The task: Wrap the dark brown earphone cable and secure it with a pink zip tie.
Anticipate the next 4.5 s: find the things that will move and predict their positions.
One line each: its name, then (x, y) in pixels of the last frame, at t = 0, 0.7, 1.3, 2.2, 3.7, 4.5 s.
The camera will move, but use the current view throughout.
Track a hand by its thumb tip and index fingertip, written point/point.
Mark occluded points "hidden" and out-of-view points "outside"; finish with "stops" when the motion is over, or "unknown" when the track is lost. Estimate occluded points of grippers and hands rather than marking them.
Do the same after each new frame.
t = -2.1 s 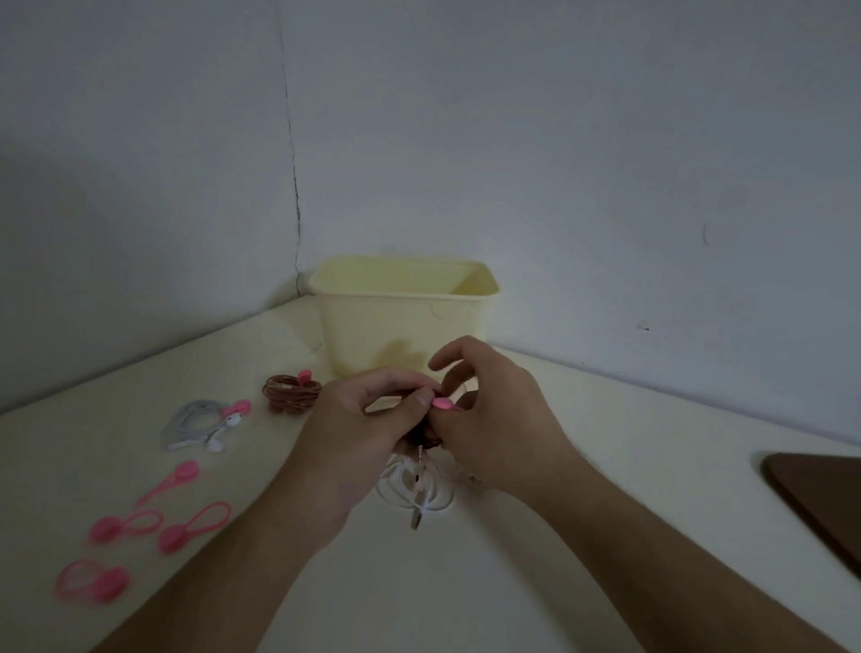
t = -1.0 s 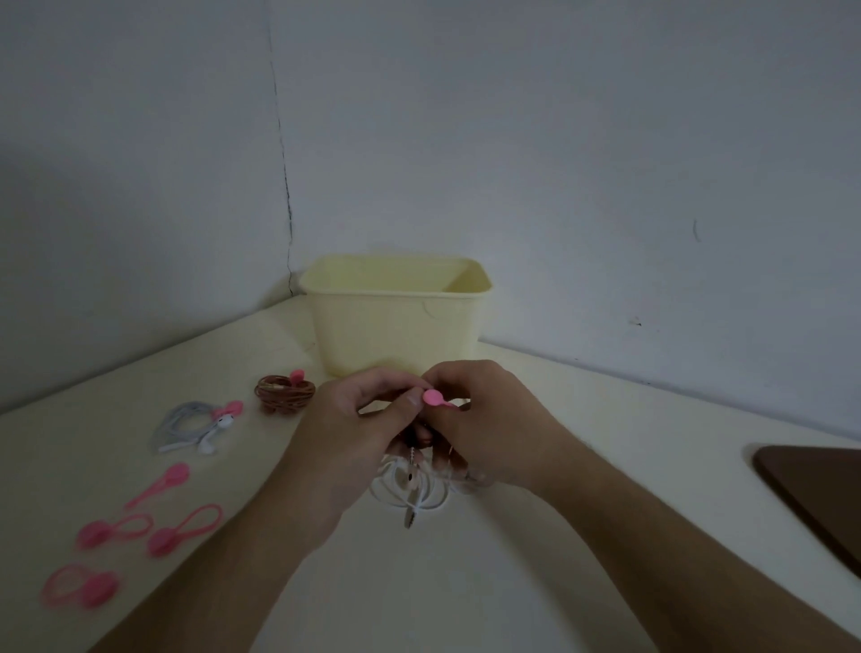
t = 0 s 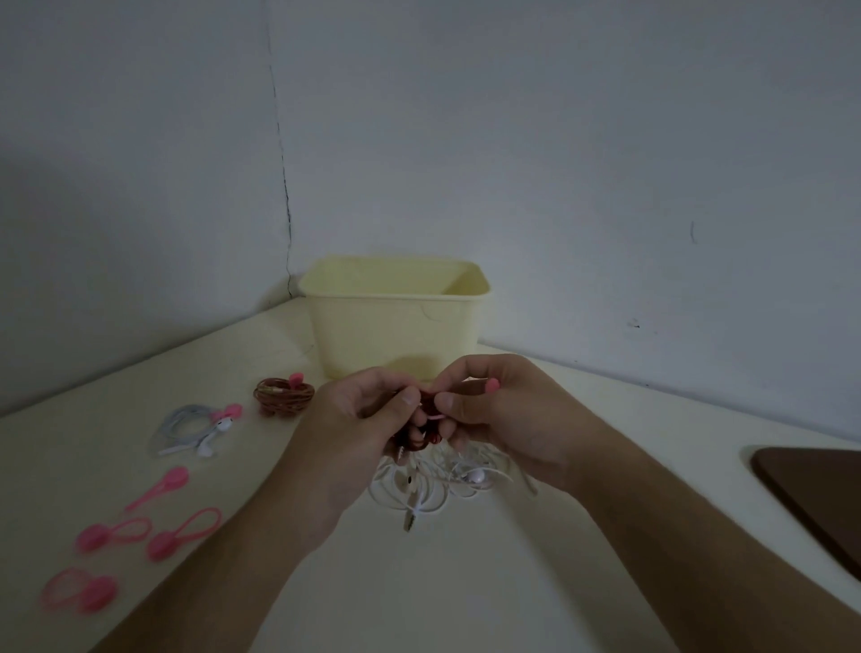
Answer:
pink zip tie: (484, 389) (440, 416) (425, 388) (425, 383) (403, 372) (405, 373)
left hand: (409, 397)/(425, 396) (416, 406)/(433, 418) (430, 397)/(445, 407) (423, 398)/(429, 397) (407, 384)/(415, 385) (402, 392)/(416, 374)
right hand: (442, 408)/(437, 405) (438, 392)/(444, 386) (464, 378)/(447, 373) (425, 393)/(433, 397) (415, 391)/(414, 414) (420, 381)/(415, 405)

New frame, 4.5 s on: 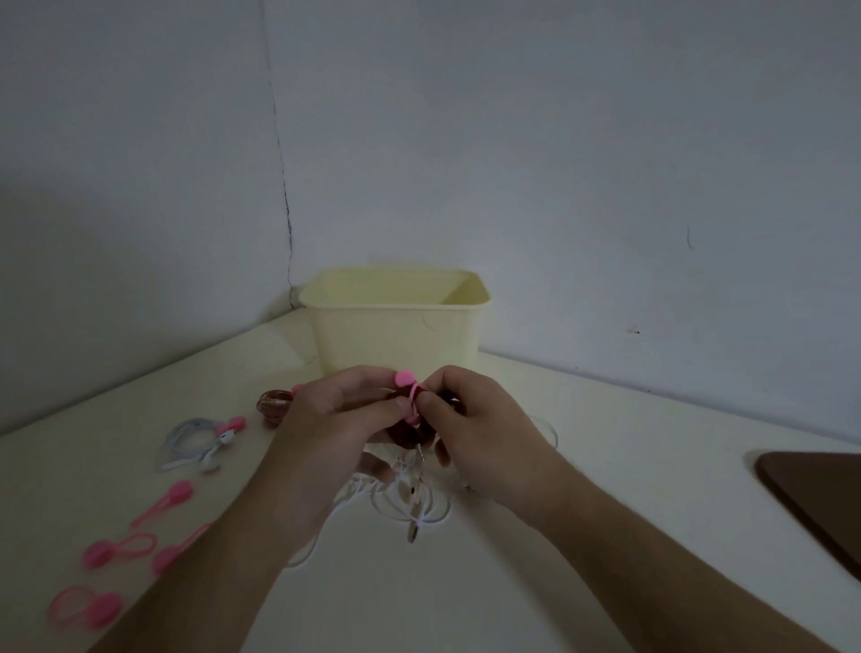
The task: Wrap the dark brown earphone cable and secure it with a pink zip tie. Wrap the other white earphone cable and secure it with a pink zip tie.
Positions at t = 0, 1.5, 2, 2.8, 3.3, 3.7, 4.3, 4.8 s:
dark brown earphones: (414, 424) (424, 421) (425, 425) (465, 369) (351, 425) (265, 467) stops
pink zip tie: (406, 384) (421, 382) (420, 379) (488, 339) (357, 402) (266, 445) stops
white earphones: (473, 478) (473, 478) (473, 478) (473, 478) (465, 468) (459, 460) (450, 449) (549, 362)
left hand: (404, 403)/(418, 385) (413, 403)/(428, 384) (414, 402)/(431, 385) (425, 419)/(429, 429) unknown
right hand: (422, 391)/(417, 416) (426, 380)/(430, 402) (424, 375)/(424, 378) (481, 351)/(484, 351) unknown

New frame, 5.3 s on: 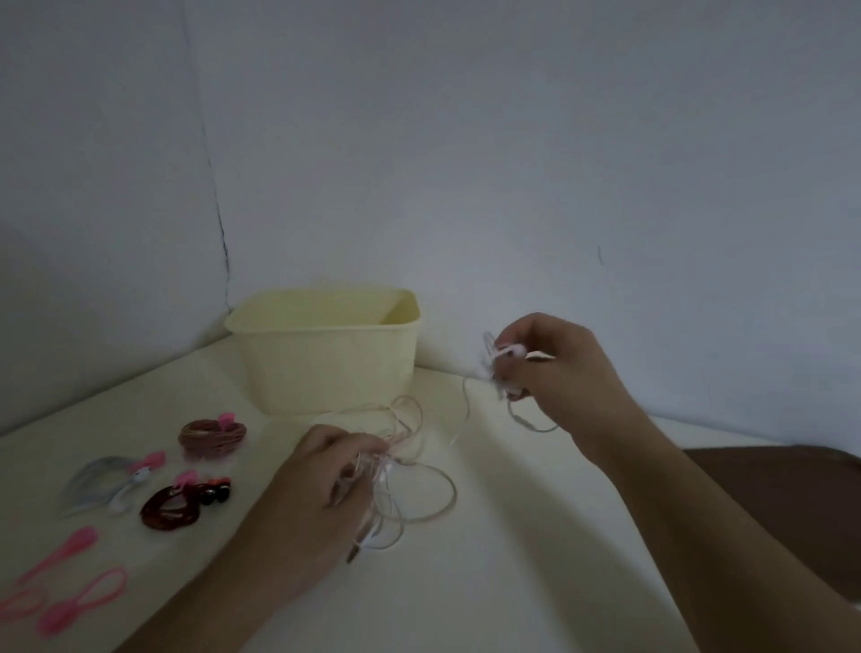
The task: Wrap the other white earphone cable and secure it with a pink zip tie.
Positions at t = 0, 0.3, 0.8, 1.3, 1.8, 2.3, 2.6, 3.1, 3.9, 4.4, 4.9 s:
white earphones: (506, 370) (466, 416) (464, 405) (456, 432) (436, 498) (449, 429) (444, 411) (452, 417) (440, 446) (435, 438) (505, 367)
left hand: (364, 481)/(395, 457) (376, 451)/(395, 423) (423, 456)/(431, 467) (354, 449)/(368, 462) (379, 472)/(360, 442) (372, 436)/(350, 437) (357, 417)/(347, 418) (421, 448)/(423, 455) (412, 462)/(420, 473) (371, 426)/(380, 439) (375, 444)/(381, 458)
right hand: (513, 366)/(507, 359) (483, 399)/(472, 392) (481, 376)/(458, 329) (547, 358)/(541, 294) (498, 417)/(481, 386) (478, 392)/(454, 404) (483, 356)/(465, 366) (466, 369)/(452, 383) (437, 405)/(423, 414) (438, 400)/(424, 414) (523, 291)/(489, 325)

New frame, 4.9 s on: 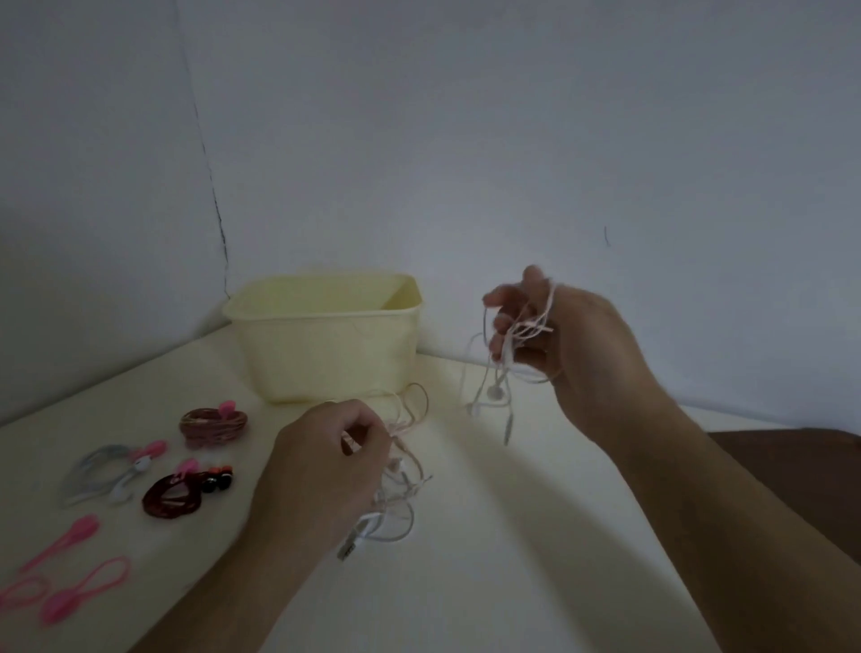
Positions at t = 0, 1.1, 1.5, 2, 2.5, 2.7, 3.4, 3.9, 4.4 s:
white earphones: (509, 350) (388, 411) (410, 406) (454, 396) (412, 373) (406, 331) (450, 333) (397, 411) (447, 327)
left hand: (376, 430)/(383, 444) (397, 412)/(406, 389) (400, 413)/(399, 399) (366, 428)/(374, 435) (390, 390)/(408, 399) (332, 360)/(331, 396) (285, 349)/(302, 343) (397, 419)/(401, 427) (310, 362)/(314, 399)
right hand: (526, 273)/(492, 308) (461, 377)/(466, 306) (396, 413)/(405, 428) (501, 323)/(476, 339) (419, 366)/(407, 379) (524, 296)/(513, 309) (647, 293)/(641, 286) (386, 407)/(385, 433) (622, 293)/(622, 286)

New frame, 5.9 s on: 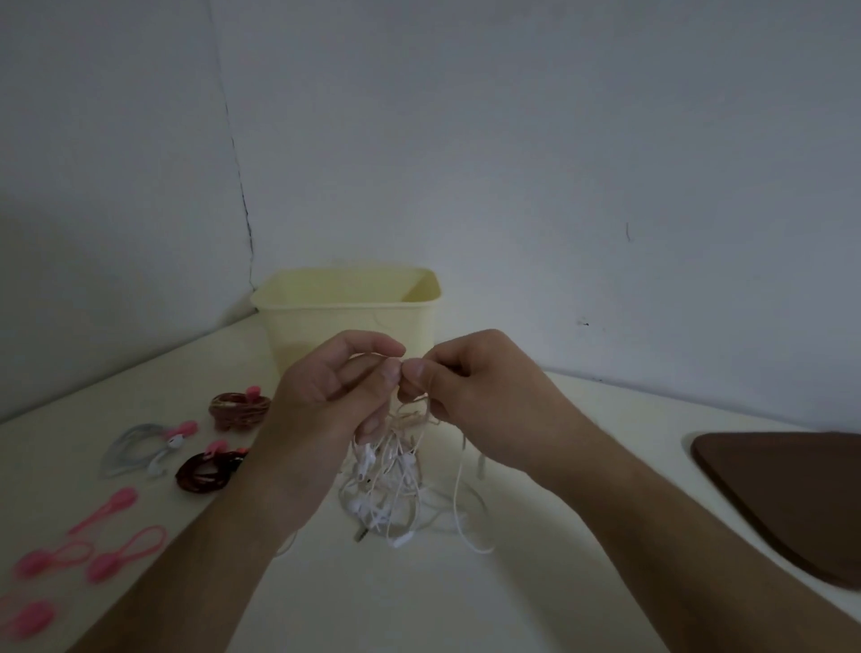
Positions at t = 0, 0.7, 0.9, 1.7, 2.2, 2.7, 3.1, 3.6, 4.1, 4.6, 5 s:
white earphones: (428, 393) (448, 384) (464, 380) (438, 403) (413, 359) (415, 422) (391, 378) (362, 390) (389, 438) (361, 382) (374, 383)
left hand: (398, 372)/(403, 358) (333, 380)/(358, 363) (300, 378)/(329, 363) (426, 387)/(445, 382) (360, 366)/(382, 367) (412, 366)/(444, 396) (385, 367)/(406, 391) (362, 382)/(395, 353) (395, 438)/(421, 447) (357, 384)/(383, 363) (384, 401)/(406, 371)
right hand: (404, 360)/(409, 404) (476, 331)/(460, 353) (514, 336)/(481, 323) (454, 397)/(406, 382) (474, 339)/(472, 370) (407, 391)/(416, 428) (459, 378)/(409, 326) (398, 404)/(399, 441) (408, 390)/(421, 412) (391, 421)/(396, 452) (371, 423)/(403, 467)

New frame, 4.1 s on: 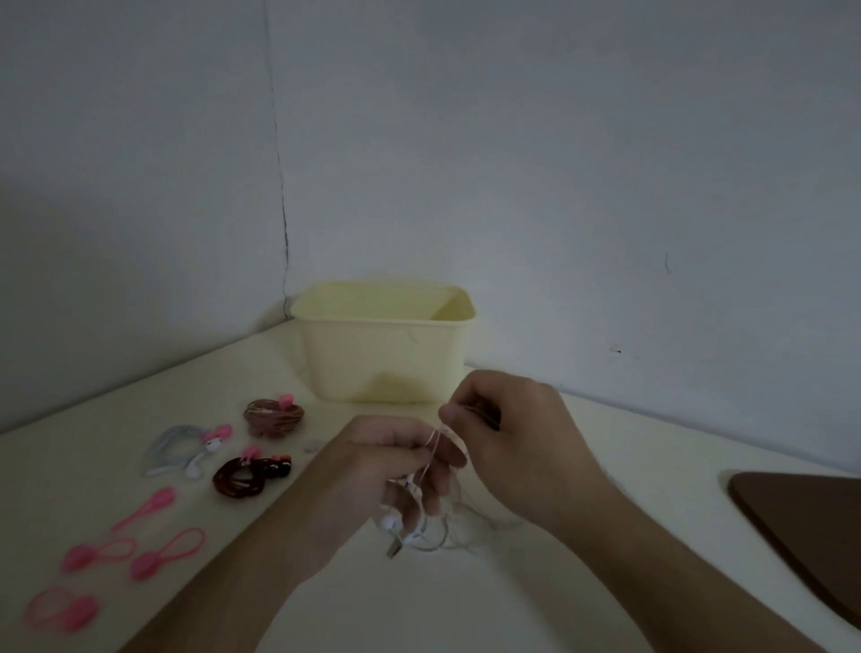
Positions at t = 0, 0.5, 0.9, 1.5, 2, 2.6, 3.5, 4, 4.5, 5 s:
white earphones: (428, 458) (401, 400) (415, 401) (401, 403) (429, 446) (427, 451) (404, 392) (423, 413) (420, 407) (399, 389)
left hand: (433, 458)/(460, 469) (398, 401)/(424, 382) (425, 420)/(447, 391) (403, 406)/(426, 386) (439, 434)/(454, 467) (424, 421)/(451, 457) (399, 396)/(427, 371) (430, 420)/(442, 442) (430, 419)/(451, 422) (398, 399)/(422, 377)
right hand: (447, 410)/(460, 433) (428, 440)/(433, 471) (411, 441)/(439, 488) (412, 448)/(439, 494) (444, 416)/(459, 434) (450, 405)/(459, 433) (429, 440)/(444, 468) (472, 390)/(469, 413) (466, 388)/(467, 423) (425, 437)/(439, 468)

